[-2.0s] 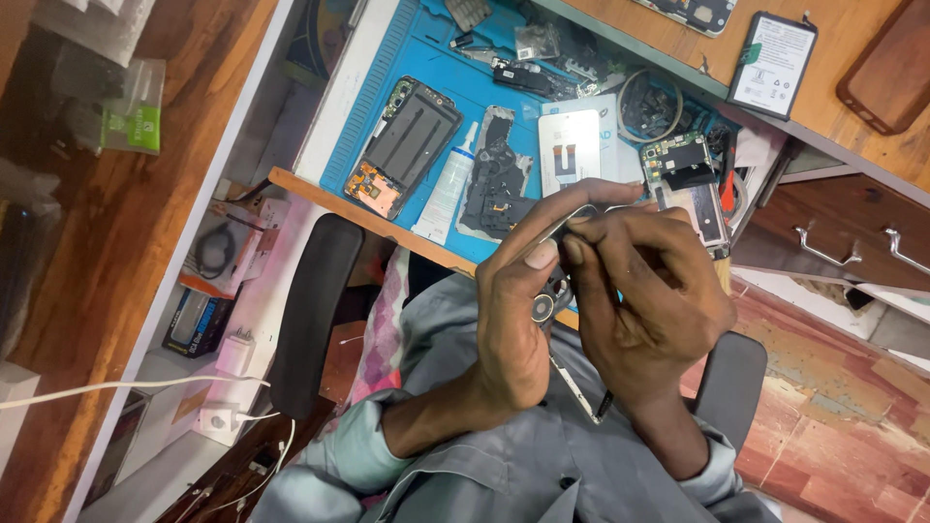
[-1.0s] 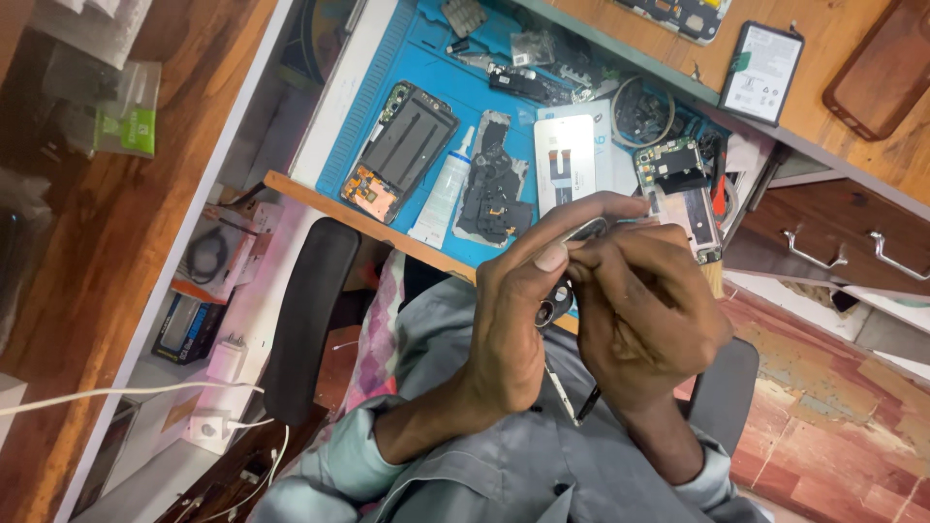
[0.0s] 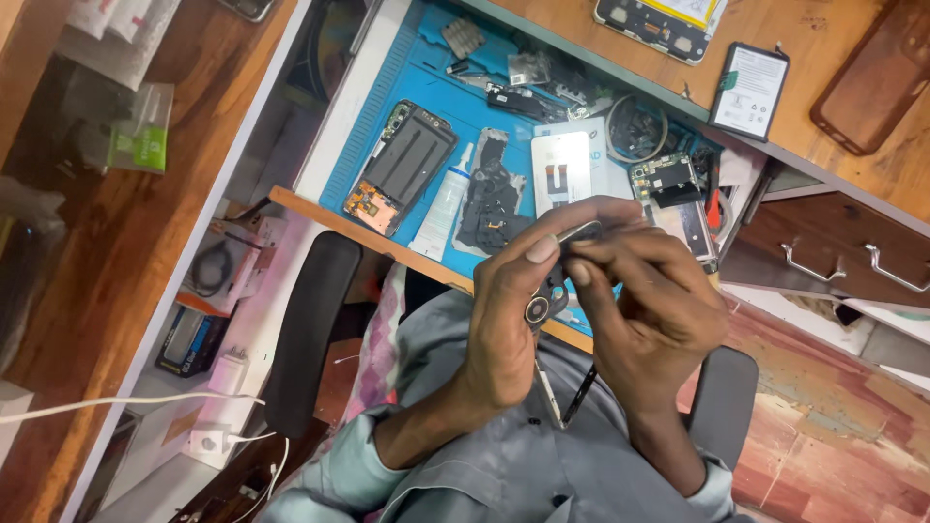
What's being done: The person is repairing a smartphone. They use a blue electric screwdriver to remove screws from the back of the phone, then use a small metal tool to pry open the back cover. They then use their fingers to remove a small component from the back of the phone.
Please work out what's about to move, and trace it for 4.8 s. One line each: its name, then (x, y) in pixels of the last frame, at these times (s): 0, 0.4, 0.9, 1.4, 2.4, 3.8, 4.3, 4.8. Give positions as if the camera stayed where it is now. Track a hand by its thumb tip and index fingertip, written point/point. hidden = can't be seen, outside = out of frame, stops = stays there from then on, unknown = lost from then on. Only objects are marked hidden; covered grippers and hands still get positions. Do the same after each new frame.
phone mid-frame with camera lenses: (557, 312) (552, 309) (546, 311) (535, 307) (542, 306) stops
left hand: (533, 240)/(617, 208) (524, 230)/(612, 195) (518, 242)/(595, 212) (503, 238)/(581, 194) (517, 236)/(594, 204) (518, 233)/(602, 193) (524, 239)/(602, 203) (525, 242)/(598, 197)
right hand: (578, 252)/(590, 238) (594, 246)/(608, 229) (556, 244)/(569, 229) (561, 239)/(569, 223) (550, 242)/(565, 231) (585, 236)/(603, 217) (567, 239)/(580, 226) (570, 232)/(587, 221)

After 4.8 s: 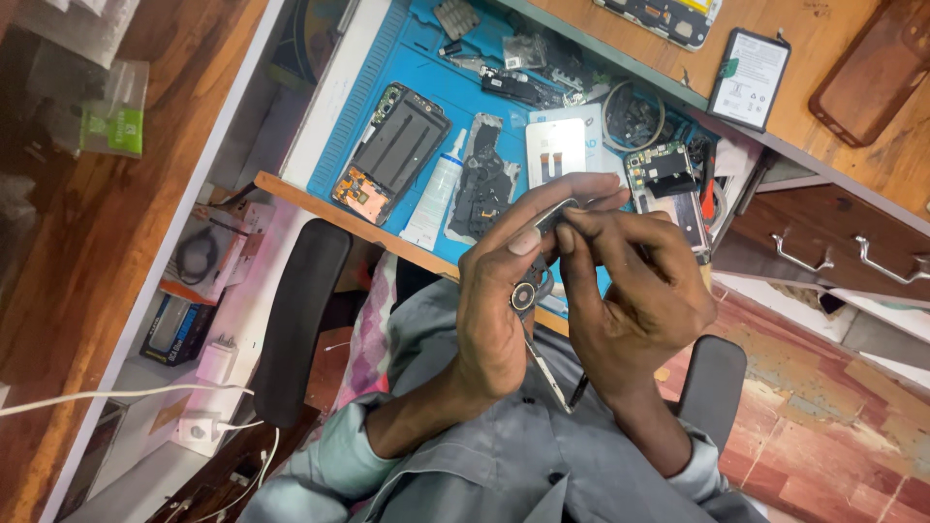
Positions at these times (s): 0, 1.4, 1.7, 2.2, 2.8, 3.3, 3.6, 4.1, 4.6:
phone mid-frame with camera lenses: (545, 301) (542, 297) (542, 297) (542, 303) (540, 311) (544, 315) (541, 323) stops
left hand: (523, 236)/(597, 190) (514, 231)/(594, 191) (516, 232)/(595, 192) (498, 209)/(592, 175) (508, 222)/(593, 201) (501, 213)/(601, 202) (504, 213)/(597, 203) (536, 267)/(546, 214) (512, 232)/(563, 217)
right hand: (567, 226)/(585, 215) (570, 237)/(580, 222) (559, 231)/(573, 217) (575, 238)/(597, 209) (541, 245)/(557, 231) (558, 248)/(575, 227) (557, 245)/(564, 230) (596, 257)/(570, 223) (579, 238)/(564, 222)

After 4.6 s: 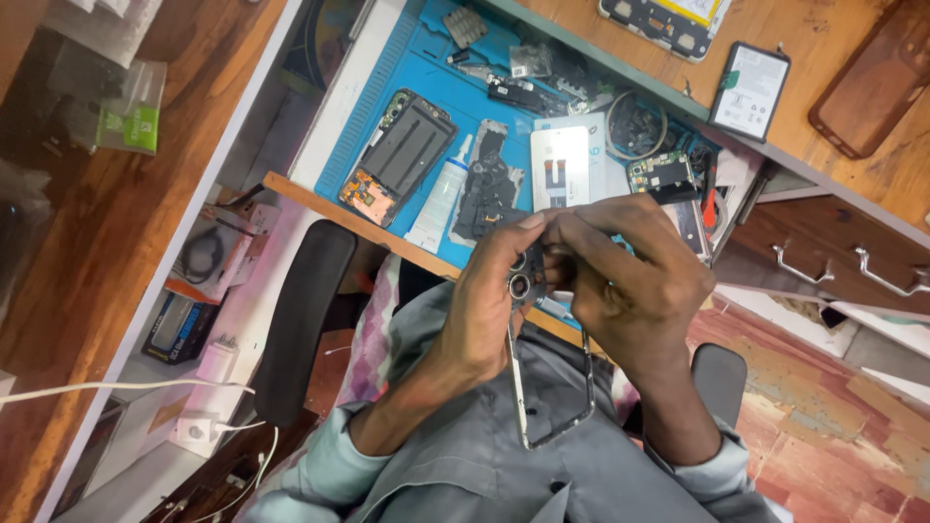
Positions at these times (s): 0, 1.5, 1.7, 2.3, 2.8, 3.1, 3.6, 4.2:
phone mid-frame with camera lenses: (549, 323) (528, 308) (518, 282) (523, 322) (544, 320) (548, 309) (552, 306) (547, 298)
left hand: (515, 229)/(566, 214) (504, 220)/(536, 202) (499, 198)/(534, 194) (488, 185)/(606, 192) (513, 191)/(624, 194) (519, 188)/(617, 184) (511, 202)/(603, 185) (518, 214)/(601, 202)
right hand: (581, 235)/(567, 218) (567, 239)/(543, 212) (560, 224)/(533, 190) outside/(927, 283) (929, 288)/(921, 272) (766, 233)/(770, 221) (581, 240)/(600, 209) (559, 243)/(571, 221)

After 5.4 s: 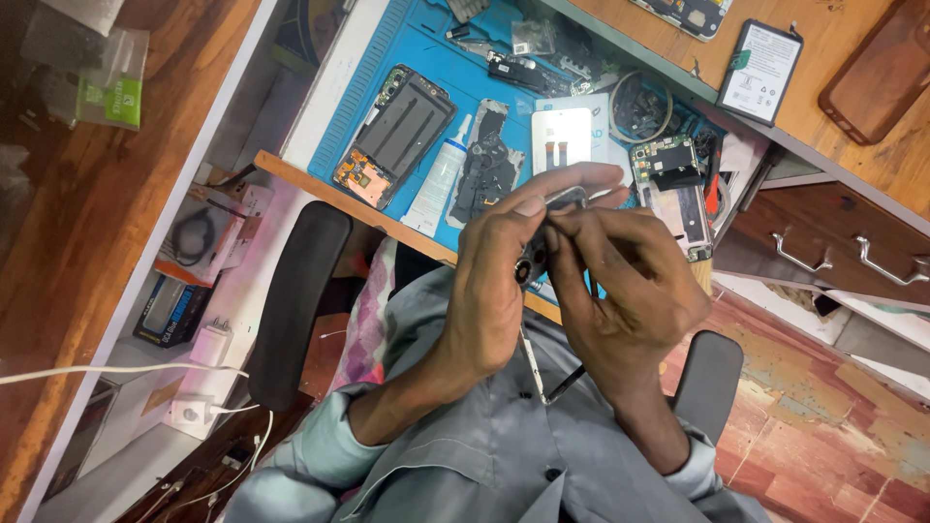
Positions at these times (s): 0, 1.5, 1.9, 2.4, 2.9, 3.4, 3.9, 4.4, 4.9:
phone mid-frame with camera lenses: (543, 291) (540, 292) (543, 295) (548, 297) (553, 309) (553, 310) (552, 311) (548, 318) (560, 316)
small metal pry blade: hidden (567, 217) (570, 213) (565, 218) (557, 222) hidden hidden hidden (804, 269)
left hand: (525, 204)/(609, 177) (503, 202)/(592, 163) (514, 208)/(604, 181) (509, 206)/(599, 177) (514, 213)/(603, 189) (526, 250)/(542, 208) (533, 240)/(547, 196) (524, 181)/(612, 187) (544, 188)/(622, 195)
right hand: (559, 227)/(571, 217) (570, 240)/(593, 217) (560, 234)/(577, 218) (561, 239)/(576, 218) (559, 244)/(573, 223) (564, 238)/(561, 203) (568, 239)/(560, 214) (894, 238)/(870, 228) (769, 239)/(781, 248)

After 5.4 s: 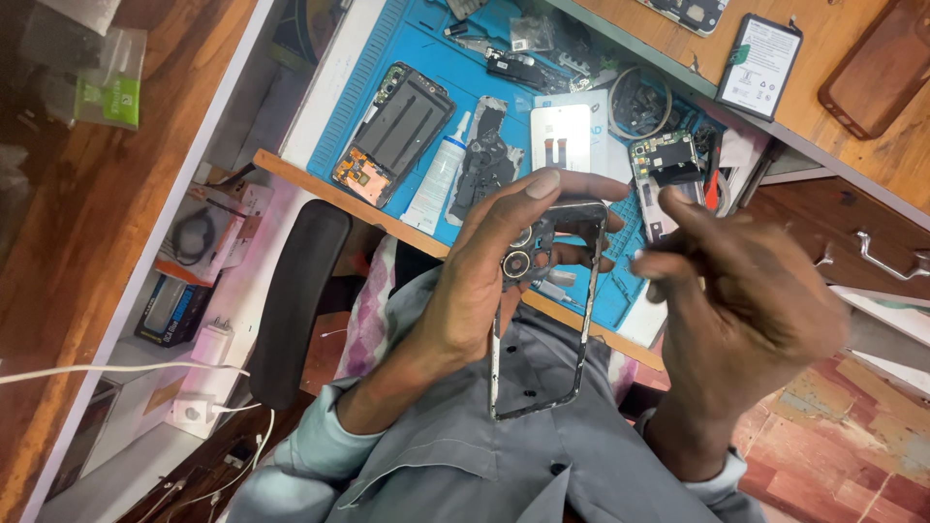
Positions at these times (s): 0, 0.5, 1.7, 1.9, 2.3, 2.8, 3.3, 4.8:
phone mid-frame with camera lenses: (546, 308) (544, 319) (532, 347) (534, 350) (537, 351) (537, 351) (541, 356) (545, 264)
small metal pry blade: (696, 239) (586, 220) (561, 245) (565, 249) hidden hidden hidden hidden
left hand: (536, 178)/(617, 197) (536, 196)/(600, 199) (532, 246)/(561, 228) (535, 246)/(565, 233) (534, 240)/(568, 238) (538, 230)/(578, 239) (545, 241)/(571, 245) (543, 158)/(583, 161)
right hand: (647, 236)/(669, 202) (589, 232)/(609, 207) (577, 268)/(576, 240) (580, 268)/(579, 238) (584, 277)/(579, 259) (594, 269)/(593, 244) (590, 273)/(589, 249) (606, 179)/(590, 154)

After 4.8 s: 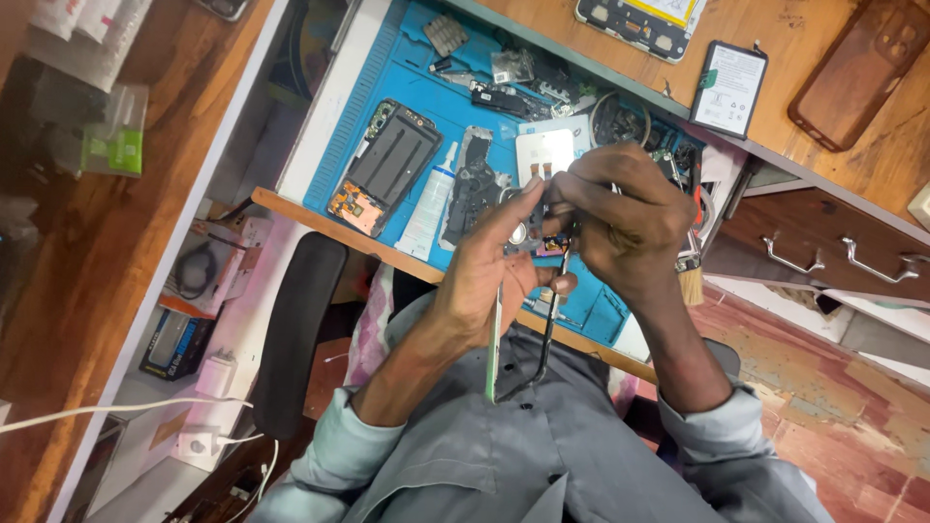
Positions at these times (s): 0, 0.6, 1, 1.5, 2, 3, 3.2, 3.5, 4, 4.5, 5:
phone mid-frame with camera lenses: (529, 288) (540, 296) (544, 291) (529, 289) (551, 274) (545, 279) (545, 280) (547, 283) (544, 292) (548, 297) (540, 302)
small metal pry blade: hidden (568, 201) (575, 200) (550, 209) (579, 223) (566, 214) (564, 213) (568, 214) (549, 222) (607, 214) (612, 212)
left hand: (519, 189)/(558, 189) (521, 192)/(590, 170) (526, 185)/(589, 172) (524, 192)/(571, 179) (528, 199)/(572, 195) (526, 207)/(559, 226) (528, 211)/(559, 234) (527, 216)/(561, 235) (506, 199)/(538, 261) (520, 202)/(561, 213) (550, 227)/(553, 232)
right hand: (582, 204)/(562, 183) (590, 209)/(602, 186) (576, 213)/(594, 200) (558, 217)/(568, 204) (587, 234)/(610, 213) (568, 225)/(593, 209) (560, 223)/(582, 210) (567, 222)/(587, 210) (560, 233)/(569, 215) (615, 223)/(622, 204) (622, 229)/(629, 217)

